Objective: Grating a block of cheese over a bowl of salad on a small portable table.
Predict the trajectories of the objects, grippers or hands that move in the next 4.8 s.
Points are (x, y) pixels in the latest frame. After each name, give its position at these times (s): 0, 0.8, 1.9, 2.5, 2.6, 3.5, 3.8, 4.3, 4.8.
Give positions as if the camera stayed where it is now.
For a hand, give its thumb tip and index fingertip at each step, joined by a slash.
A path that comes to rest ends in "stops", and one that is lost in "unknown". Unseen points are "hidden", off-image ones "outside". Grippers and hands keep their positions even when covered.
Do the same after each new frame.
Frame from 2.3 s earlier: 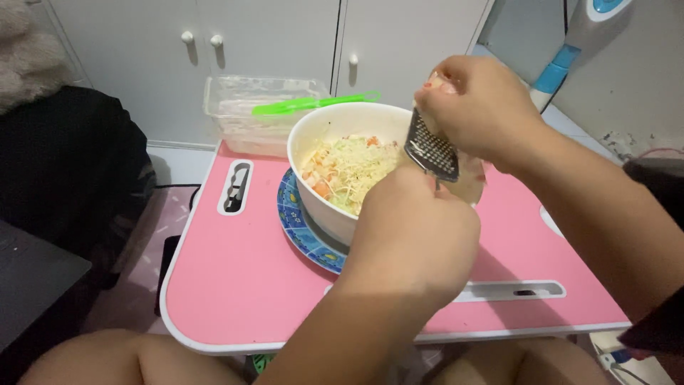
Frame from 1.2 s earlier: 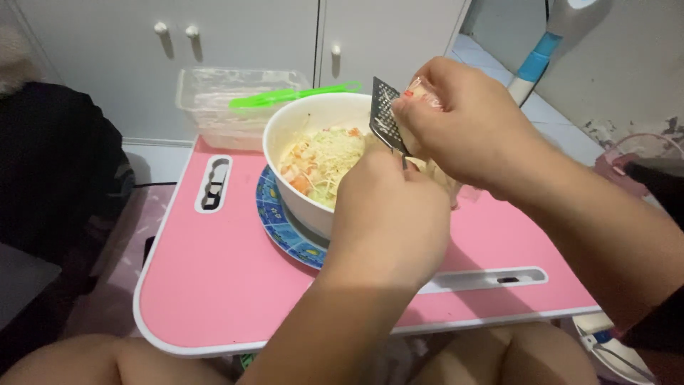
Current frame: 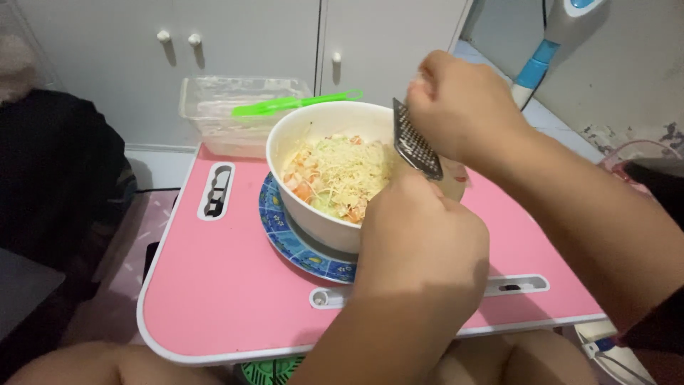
small metal hand grater: (415, 148) (394, 138) (393, 132) (398, 140) (401, 139) (353, 126) (369, 136) (353, 134) (377, 144)
cheese block in clear wrapper: (417, 90) (420, 100) (410, 90) (404, 89) (402, 84) (374, 93) (376, 90) (375, 106) (373, 79)
left hand: (443, 203)/(434, 198) (441, 195)/(436, 197) (443, 175)/(433, 195) (431, 176)/(426, 181) (426, 181)/(422, 185) (386, 169)/(388, 166) (391, 171)/(394, 171) (399, 184)/(397, 181) (403, 181)/(404, 182)
right hand: (417, 90)/(426, 80) (411, 106)/(422, 85) (398, 100)/(410, 95) (396, 91)/(400, 89) (396, 85)/(400, 86) (365, 99)/(372, 88) (373, 92)/(376, 87) (370, 107)/(379, 102) (366, 82)/(376, 77)

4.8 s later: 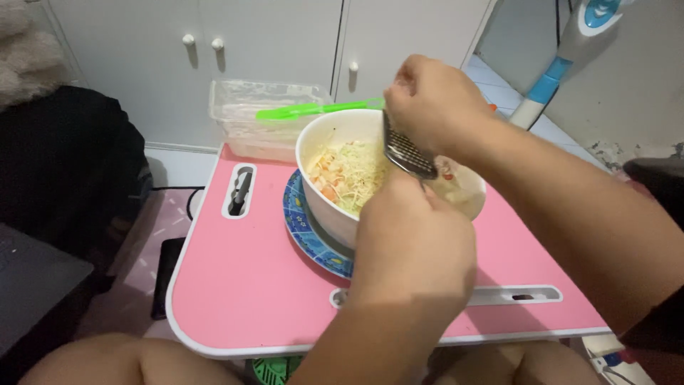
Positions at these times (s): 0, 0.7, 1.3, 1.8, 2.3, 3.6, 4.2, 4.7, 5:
small metal hand grater: (406, 153) (401, 152) (408, 155) (418, 156) (386, 130) (436, 147) (426, 153) stops
cheese block in clear wrapper: (400, 91) (396, 98) (406, 100) (416, 105) (410, 106) (440, 97) (424, 97) (429, 106) (473, 86)
left hand: (431, 189)/(429, 191) (431, 193)/(423, 195) (434, 190)/(436, 191) (440, 193)/(439, 192) (407, 178)/(411, 175) (479, 193)/(464, 196) (467, 195)/(451, 201) (464, 199)/(455, 208) (462, 208)/(453, 209)
right hand: (394, 94)/(402, 90) (398, 103)/(403, 97) (408, 106)/(412, 100) (414, 108)/(420, 102) (401, 107)/(409, 98) (426, 105)/(433, 99) (419, 101)/(427, 95) (424, 113)/(429, 109) (458, 63)/(459, 76)

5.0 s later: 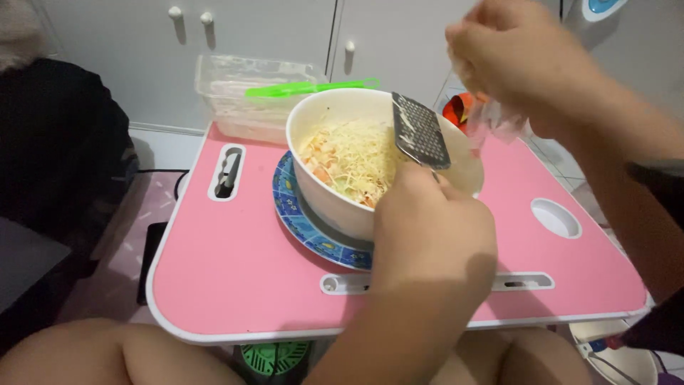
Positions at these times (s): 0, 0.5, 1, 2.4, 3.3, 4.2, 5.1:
small metal hand grater: (420, 135) (401, 134) (398, 133) (392, 116) (373, 115) (391, 74) (409, 65)
cheese block in clear wrapper: (466, 66) (436, 84) (424, 104) (442, 84) (431, 79) (431, 90) (423, 108)
left hand: (453, 192)/(444, 194) (438, 173)/(433, 179) (397, 149)/(399, 172) (369, 153)/(364, 178) (335, 133)/(321, 124) (345, 115)/(355, 106) (365, 103)/(368, 91)
right hand: (450, 41)/(452, 56) (430, 74)/(426, 85) (422, 116)/(412, 87) (427, 101)/(425, 75) (426, 92)/(414, 51) (452, 70)/(429, 65) (441, 90)/(422, 82)

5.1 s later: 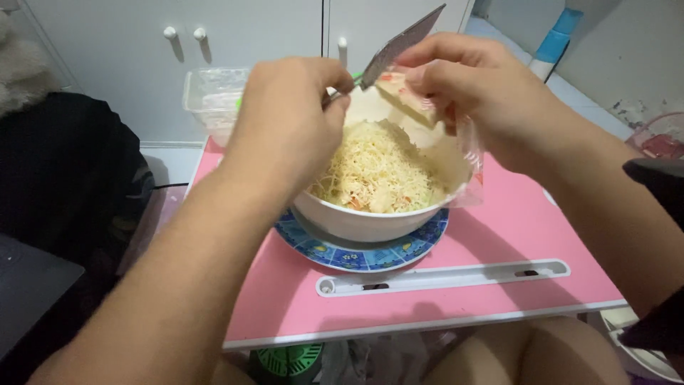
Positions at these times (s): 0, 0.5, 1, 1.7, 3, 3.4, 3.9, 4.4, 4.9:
small metal hand grater: (395, 51) (331, 71) (310, 96) (314, 106) (523, 214) (513, 216) stops
cheese block in clear wrapper: (408, 96) (442, 95) (438, 106) (490, 119) (602, 205) (620, 99) (378, 16) (389, 54) (390, 38)
left hand: (344, 96)/(347, 84) (278, 113)/(279, 108) (281, 133)/(273, 130) (300, 156)/(283, 138) (500, 251)/(495, 239) (565, 116)/(526, 127) outside/(356, 15) (363, 18)/(356, 37) (383, 18)/(357, 45)
right hand: (424, 76)/(405, 69) (443, 98)/(436, 84) (445, 96)/(434, 92) (514, 91)/(502, 115) (628, 206)/(581, 200) (634, 105)/(604, 107) outside/(355, 34) (403, 35)/(403, 55) (400, 32)/(424, 26)

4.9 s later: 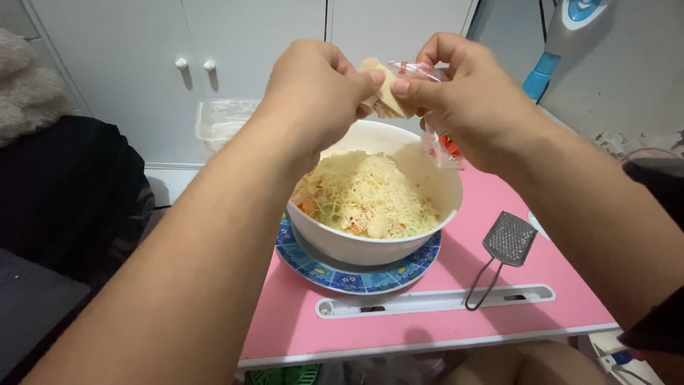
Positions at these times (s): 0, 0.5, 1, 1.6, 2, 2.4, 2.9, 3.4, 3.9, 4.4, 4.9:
cheese block in clear wrapper: (387, 90) (381, 96) (372, 91) (386, 85) (379, 85) (384, 93) (360, 85) (348, 98) (335, 101) (349, 114) (407, 123)
left hand: (381, 75)/(359, 96) (360, 36)/(367, 94) (360, 80)/(357, 101) (371, 70)/(351, 56) (360, 66)/(339, 56) (378, 84)/(368, 98) (353, 74)/(351, 83) (346, 103)/(332, 82) (333, 104)/(318, 96) (348, 122)/(329, 104) (416, 120)/(390, 131)
right hand: (395, 85)/(416, 80) (391, 97)/(419, 94) (423, 69)/(419, 90) (414, 93)/(400, 102) (418, 55)/(400, 67) (389, 102)/(380, 111) (424, 145)/(407, 135) (413, 149)/(406, 145) (429, 126)/(432, 100) (423, 156)/(411, 162) (442, 120)/(413, 133)

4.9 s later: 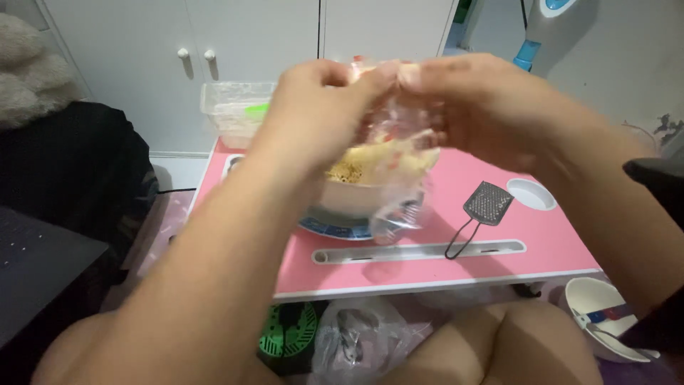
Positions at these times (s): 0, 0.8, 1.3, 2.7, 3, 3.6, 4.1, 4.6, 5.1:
cheese block in clear wrapper: (385, 81) (396, 349) (380, 343) (572, 199) (572, 179) (558, 241) (581, 230) (554, 212) (606, 294)
translucent plastic bag: (361, 338) (362, 337) (362, 361) (587, 185) (592, 172) (645, 195) (665, 169) (649, 154) outside
left hand: (391, 76)/(371, 92) (354, 367)/(345, 351) (360, 377)/(354, 337) (572, 184)/(543, 154) (561, 154)/(544, 127) (639, 152)/(608, 141) outside outside outside/(656, 244)
right hand: (414, 76)/(392, 93) (410, 347)/(398, 344) (388, 324)/(376, 337) (604, 168)/(594, 180) (669, 158)/(636, 145) outside outside (655, 161)/(640, 110) outside

